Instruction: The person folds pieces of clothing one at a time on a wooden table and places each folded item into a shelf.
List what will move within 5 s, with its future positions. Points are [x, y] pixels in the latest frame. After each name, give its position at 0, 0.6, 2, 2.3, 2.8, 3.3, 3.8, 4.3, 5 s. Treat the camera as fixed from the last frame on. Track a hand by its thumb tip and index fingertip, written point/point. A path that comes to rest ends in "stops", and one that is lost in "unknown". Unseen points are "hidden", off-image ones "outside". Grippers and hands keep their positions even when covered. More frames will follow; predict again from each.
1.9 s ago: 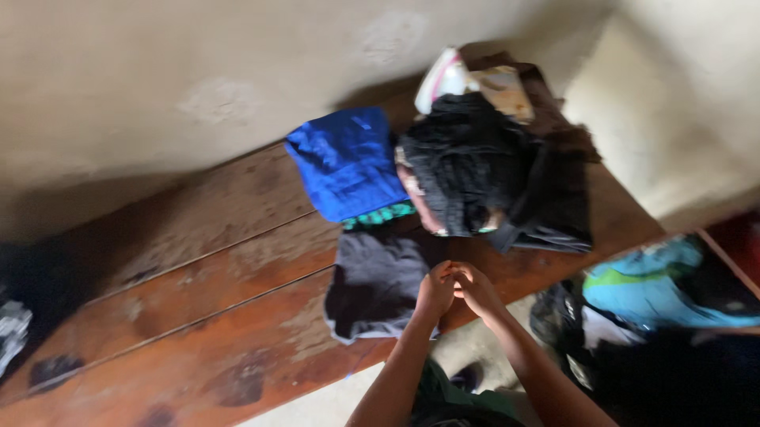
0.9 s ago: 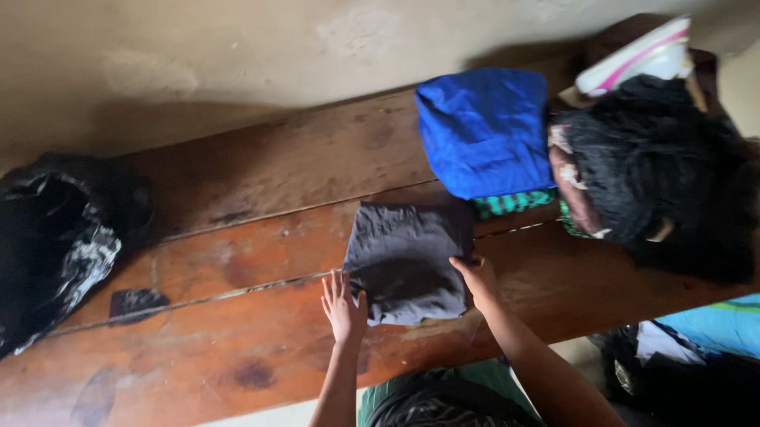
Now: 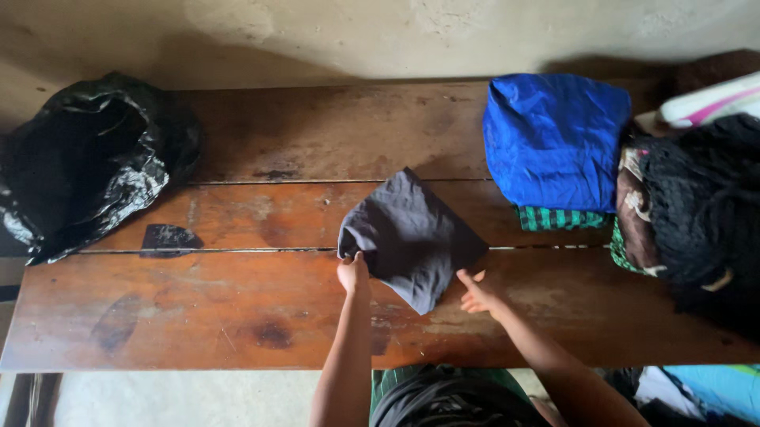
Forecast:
dark grey folded garment: [411, 240] [399, 247] [427, 256] [460, 252] [644, 267] outside outside outside outside
left hand: [360, 250]/[358, 259] [383, 258]/[354, 263] [402, 250]/[394, 242] [415, 234]/[428, 235] [568, 236]/[568, 228] outside outside outside outside
right hand: [460, 273]/[466, 288] [439, 262]/[456, 245] [450, 262]/[446, 262] [479, 254]/[470, 246] [611, 274]/[593, 260] outside outside outside outside

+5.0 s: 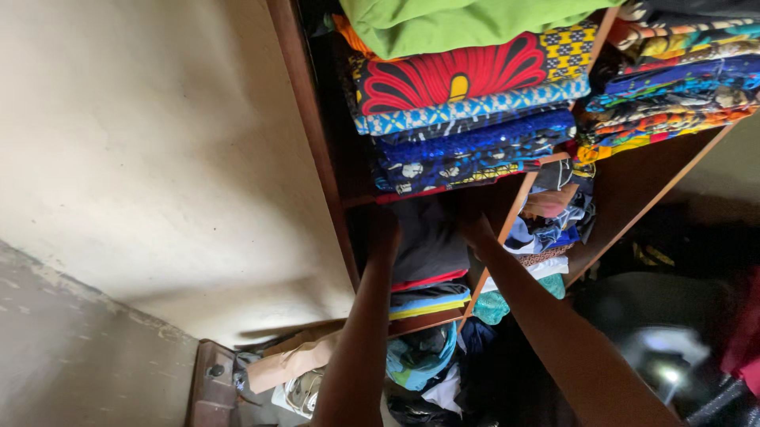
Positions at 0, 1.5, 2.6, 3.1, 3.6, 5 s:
dark grey folded garment: [425, 240] [419, 261] hidden hidden hidden hidden
left hand: [394, 216]/[390, 214] [391, 242]/[373, 223] outside outside outside outside
right hand: [451, 213]/[450, 206] [441, 242]/[436, 227] outside outside outside outside

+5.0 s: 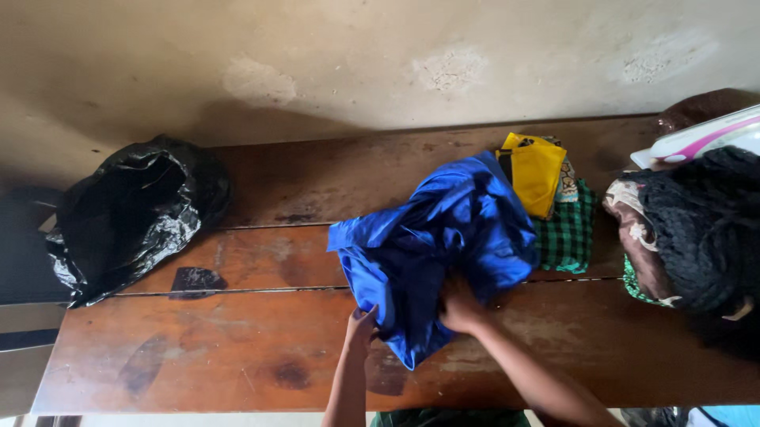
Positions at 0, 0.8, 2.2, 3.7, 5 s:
blue satin garment: [430, 251] [363, 302] [372, 310] [369, 308] [344, 323]
left hand: [375, 302]/[376, 302] [346, 320]/[320, 300] [365, 327]/[354, 293] [380, 308]/[385, 294] [327, 319]/[299, 310]
right hand: [436, 305]/[429, 272] [350, 255]/[352, 226] [398, 270]/[389, 218] [349, 319]/[348, 288] [391, 291]/[398, 275]

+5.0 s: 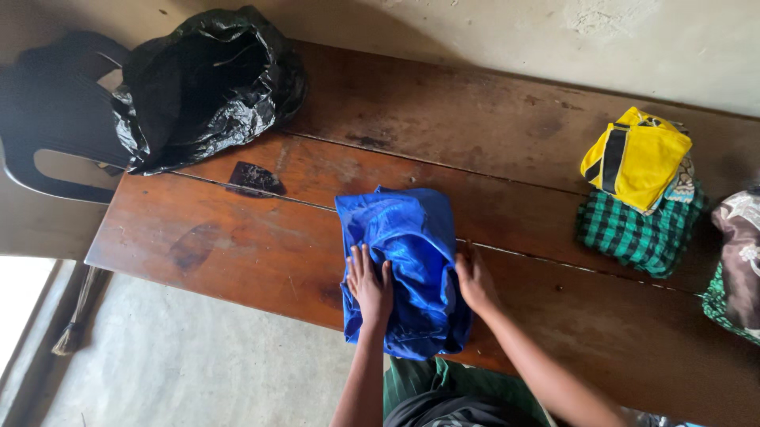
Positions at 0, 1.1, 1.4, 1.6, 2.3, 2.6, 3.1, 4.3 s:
blue satin garment: [404, 270] [414, 265] [421, 264] [419, 271] [443, 281] [442, 272] [444, 266] [447, 266]
left hand: [388, 262]/[361, 244] [467, 275]/[441, 245] [434, 270]/[431, 251] [359, 247]/[344, 242] [408, 242]/[396, 243] [399, 242]/[390, 246] [434, 236]/[420, 209] [430, 268]/[433, 262]
right hand: [462, 254]/[469, 239] [458, 257]/[447, 255] [488, 240]/[502, 231] [431, 254]/[456, 237] [491, 269]/[490, 264] [491, 253]/[492, 257] [445, 227]/[454, 200] [499, 254]/[478, 265]

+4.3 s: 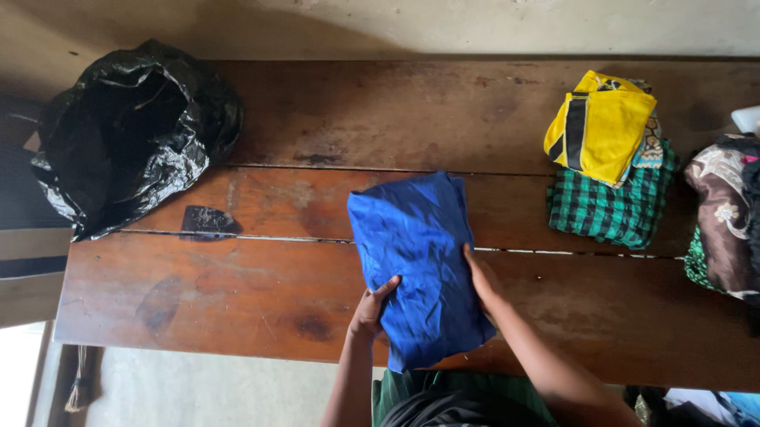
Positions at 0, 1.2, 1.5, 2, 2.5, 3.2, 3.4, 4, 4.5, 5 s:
blue satin garment: [419, 268] [416, 253] [452, 256] [612, 267] outside outside outside outside outside outside
left hand: [397, 280]/[403, 269] [395, 274]/[386, 283] [423, 262]/[427, 257] [562, 254]/[556, 245] outside outside outside outside outside outside
right hand: [469, 246]/[453, 258] [454, 242]/[454, 250] [490, 248]/[477, 254] [678, 298]/[646, 275] outside outside outside outside outside outside

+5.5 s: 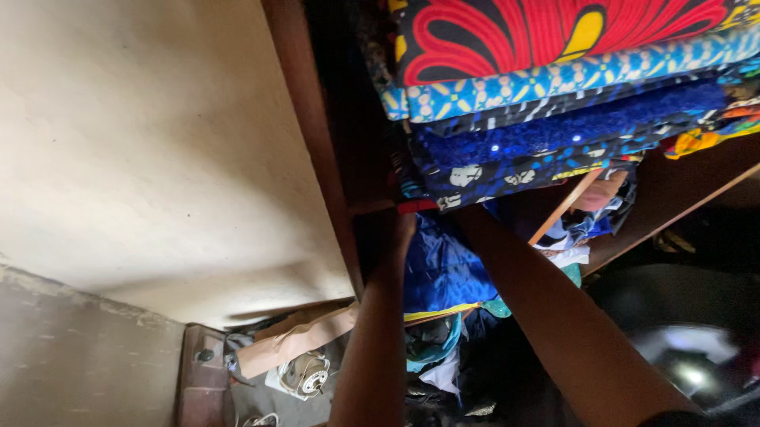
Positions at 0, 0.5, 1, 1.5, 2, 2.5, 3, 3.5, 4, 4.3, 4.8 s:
blue satin garment: [444, 261] [450, 250] [438, 236] [442, 224] [437, 209] [438, 226] [438, 226] [438, 226] [438, 226] [438, 226] [448, 251]
left hand: [412, 183]/[400, 166] [406, 157]/[395, 141] [394, 158]/[383, 144] [417, 189]/[407, 169] [398, 249]/[412, 207] [480, 283]/[492, 251] [467, 269]/[472, 276] [448, 247]/[453, 252] [468, 298]/[471, 294] [451, 322]/[455, 319] [441, 225]/[406, 194]
right hand: [413, 175]/[413, 161] [452, 167]/[454, 157] [458, 239]/[475, 188] [450, 271]/[467, 205] [455, 262]/[466, 194] [475, 285]/[504, 264] [520, 296]/[503, 297] [543, 304]/[535, 316] outside outside [446, 217]/[464, 178]

